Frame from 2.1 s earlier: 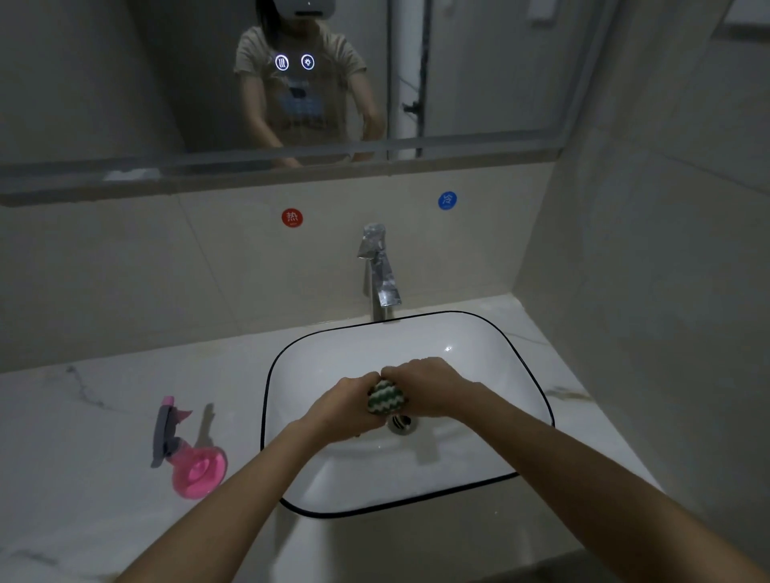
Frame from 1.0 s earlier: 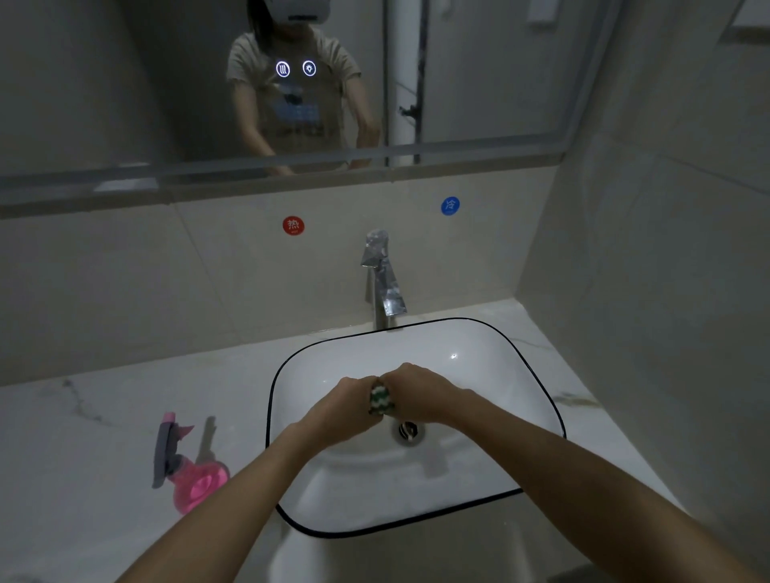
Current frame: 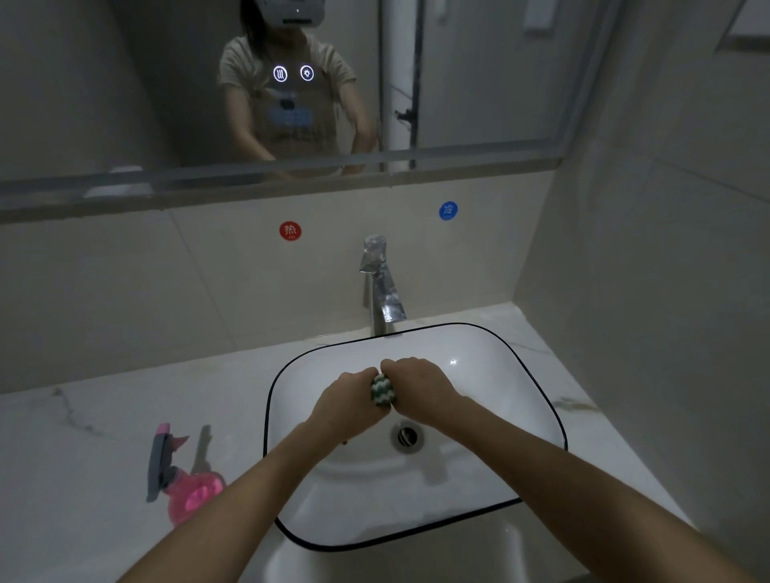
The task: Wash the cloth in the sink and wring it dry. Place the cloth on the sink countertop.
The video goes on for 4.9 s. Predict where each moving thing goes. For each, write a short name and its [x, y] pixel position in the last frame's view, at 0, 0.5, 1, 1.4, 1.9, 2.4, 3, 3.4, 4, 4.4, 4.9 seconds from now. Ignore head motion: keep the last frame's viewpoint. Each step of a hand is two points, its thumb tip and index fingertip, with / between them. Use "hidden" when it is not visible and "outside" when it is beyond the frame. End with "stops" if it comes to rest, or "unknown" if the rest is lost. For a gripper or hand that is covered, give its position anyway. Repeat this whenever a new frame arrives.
green and white zigzag cloth: [381, 389] [376, 392] [373, 383] [369, 384] [358, 378] [345, 388] [201, 473] [112, 533] outside outside outside
left hand: [384, 400]/[374, 391] [373, 394]/[369, 390] [356, 388]/[350, 395] [360, 400]/[353, 385] [355, 385]/[352, 359] [345, 402]/[346, 364] [191, 495]/[189, 457] [73, 557]/[102, 515] outside outside outside
right hand: [397, 384]/[390, 372] [390, 389]/[383, 383] [399, 378]/[397, 381] [394, 382]/[390, 379] [372, 393]/[357, 354] [365, 389]/[351, 359] [220, 464]/[199, 434] [161, 510]/[123, 493] [20, 523]/outside [27, 511]/[25, 508] [46, 466]/[43, 468]

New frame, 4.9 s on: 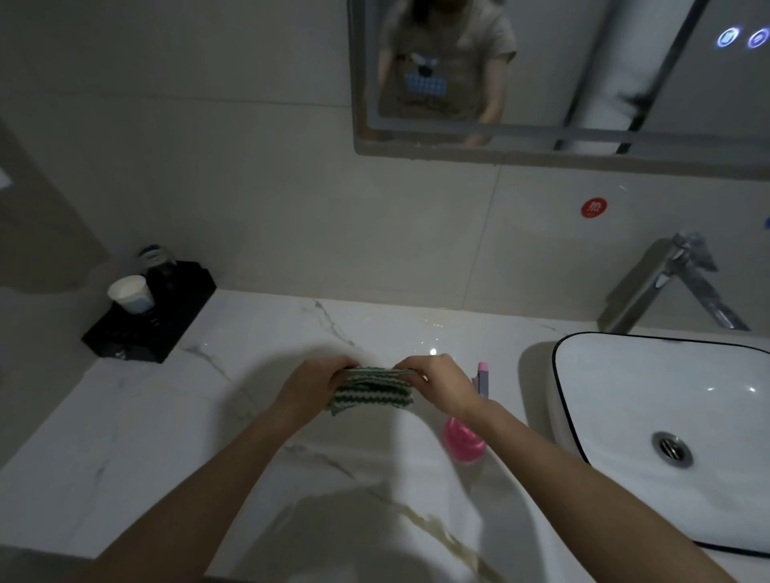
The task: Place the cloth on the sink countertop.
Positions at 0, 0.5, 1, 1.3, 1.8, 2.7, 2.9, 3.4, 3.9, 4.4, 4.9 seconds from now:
green and white zigzag cloth: [372, 388] [369, 363] [378, 352] [377, 339] [381, 346] [389, 335] [391, 378] [394, 345] [382, 338] [369, 425] [368, 418]
left hand: [353, 373]/[359, 372] [353, 342]/[359, 339] [358, 338]/[359, 328] [354, 324]/[352, 317] [358, 324]/[354, 316] [364, 316]/[360, 309] [370, 349]/[368, 346] [368, 295]/[362, 287] [358, 325]/[360, 318] [342, 477]/[346, 467] [341, 452]/[345, 440]
right hand: [403, 370]/[393, 370] [403, 339]/[393, 341] [411, 327]/[401, 323] [410, 321]/[406, 314] [409, 322]/[409, 316] [423, 305]/[423, 300] [418, 348]/[418, 348] [424, 290]/[425, 283] [415, 325]/[414, 322] [402, 477]/[400, 473] [400, 450]/[400, 440]

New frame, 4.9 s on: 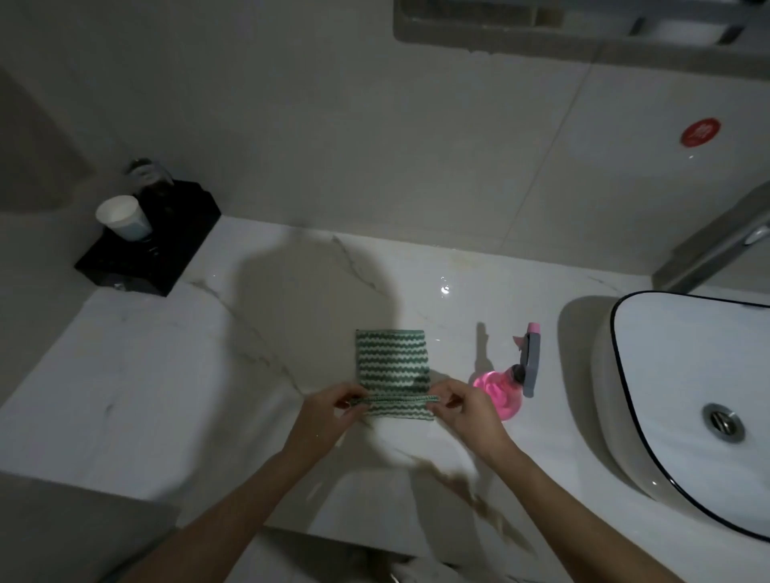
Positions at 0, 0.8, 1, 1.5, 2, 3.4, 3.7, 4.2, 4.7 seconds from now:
green and white zigzag cloth: [393, 374] [395, 362] [395, 363] [391, 360] [391, 358] [477, 280] [572, 269] [647, 271] [667, 288]
left hand: [364, 407]/[369, 397] [364, 335]/[364, 332] [363, 337]/[362, 333] [363, 369]/[365, 357] [359, 381]/[363, 373] [406, 321]/[405, 300] [485, 323]/[484, 280] [515, 352]/[523, 307] [517, 366]/[505, 322]
right hand: [427, 408]/[428, 398] [423, 346]/[424, 335] [421, 345]/[423, 331] [371, 402]/[381, 353] [370, 383]/[386, 368] [487, 252]/[470, 272] [585, 238]/[568, 255] [663, 252]/[653, 260] [676, 273]/[672, 269]

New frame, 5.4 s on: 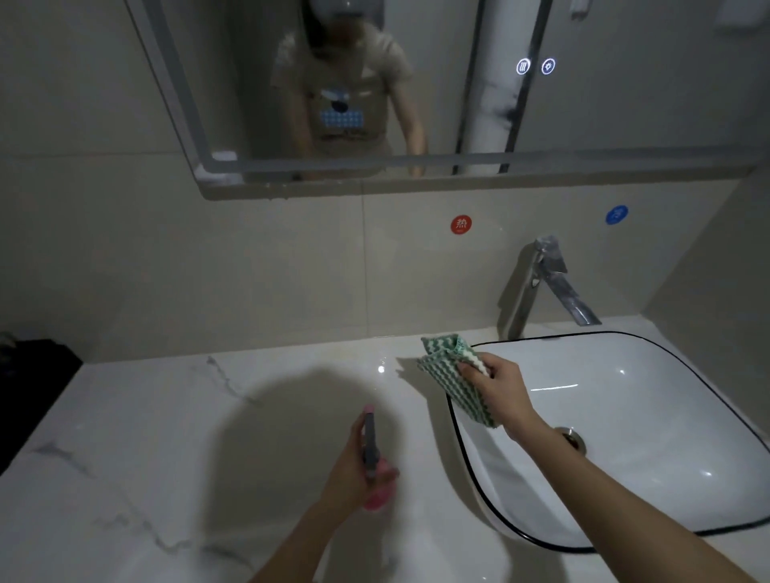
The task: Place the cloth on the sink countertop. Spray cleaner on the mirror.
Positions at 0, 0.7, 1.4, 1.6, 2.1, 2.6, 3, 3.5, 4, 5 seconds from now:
green and white zigzag cloth: [458, 379] [410, 324] [360, 126] [355, 51] outside outside [375, 78] [376, 150] [416, 196] [711, 182]
pink spray bottle: [377, 471] [322, 375] [234, 100] [206, 3] outside outside [240, 93] [251, 220] [283, 244] [569, 217]
left hand: [397, 460]/[374, 415] [345, 347]/[323, 314] outside/[247, 12] outside outside outside outside [263, 140]/[256, 148] [303, 179]/[296, 176] [588, 142]/[579, 145]
right hand: [460, 367]/[459, 372] [415, 308]/[411, 308] [378, 96]/[372, 101] outside/[374, 15] outside outside [399, 11]/[399, 39] [395, 103]/[394, 121] [437, 156]/[431, 165] [734, 146]/[729, 152]

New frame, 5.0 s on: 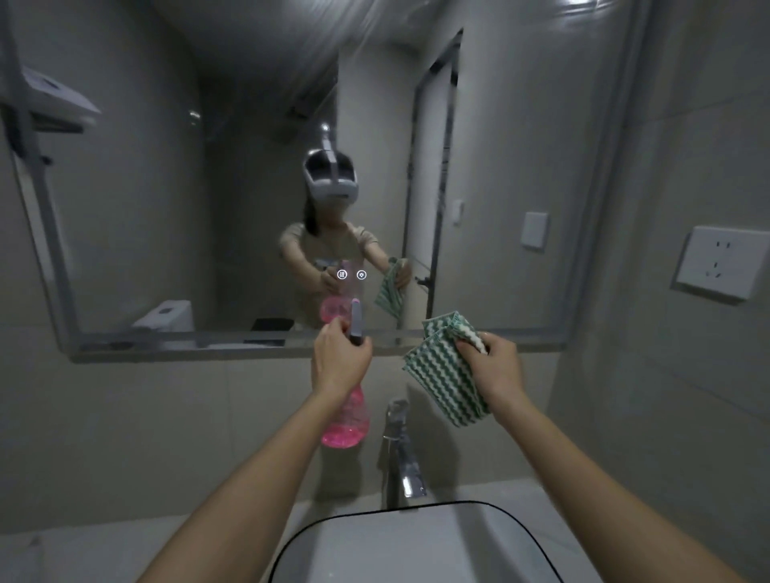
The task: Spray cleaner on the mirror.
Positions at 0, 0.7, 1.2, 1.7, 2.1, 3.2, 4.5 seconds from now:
green and white zigzag cloth: [449, 369] [438, 337] [429, 248] [425, 208] [427, 144] [596, 206] [655, 274]
pink spray bottle: [346, 394] [335, 337] [323, 241] [317, 154] [328, 81] [493, 169] [543, 288]
left hand: [361, 335]/[354, 337] [358, 273]/[348, 277] [351, 168]/[340, 176] [336, 74]/[332, 84] outside/[347, 8] [522, 90]/[520, 95] [569, 214]/[550, 233]
right hand: [459, 343]/[454, 348] [450, 308]/[446, 318] [447, 213]/[440, 224] [443, 170]/[438, 183] [454, 95]/[445, 103] [629, 157]/[617, 178] [678, 232]/[665, 245]

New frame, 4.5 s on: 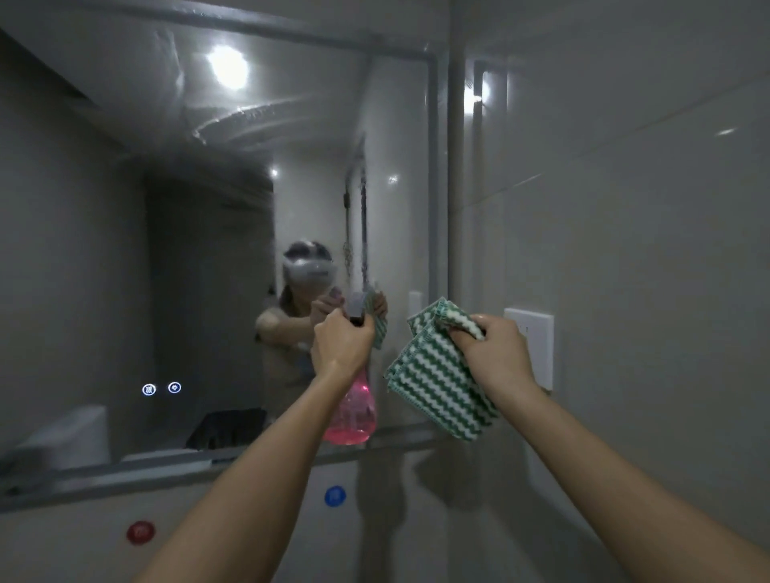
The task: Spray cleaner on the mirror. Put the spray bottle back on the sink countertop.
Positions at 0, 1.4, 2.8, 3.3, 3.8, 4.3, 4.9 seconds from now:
green and white zigzag cloth: [442, 370] [426, 495] outside hidden hidden outside outside
pink spray bottle: [350, 391] [297, 566] hidden hidden hidden hidden hidden
left hand: [366, 307]/[359, 326] [310, 482]/[306, 493] unknown
right hand: [454, 323]/[449, 337] [427, 454]/[421, 465] outside unknown

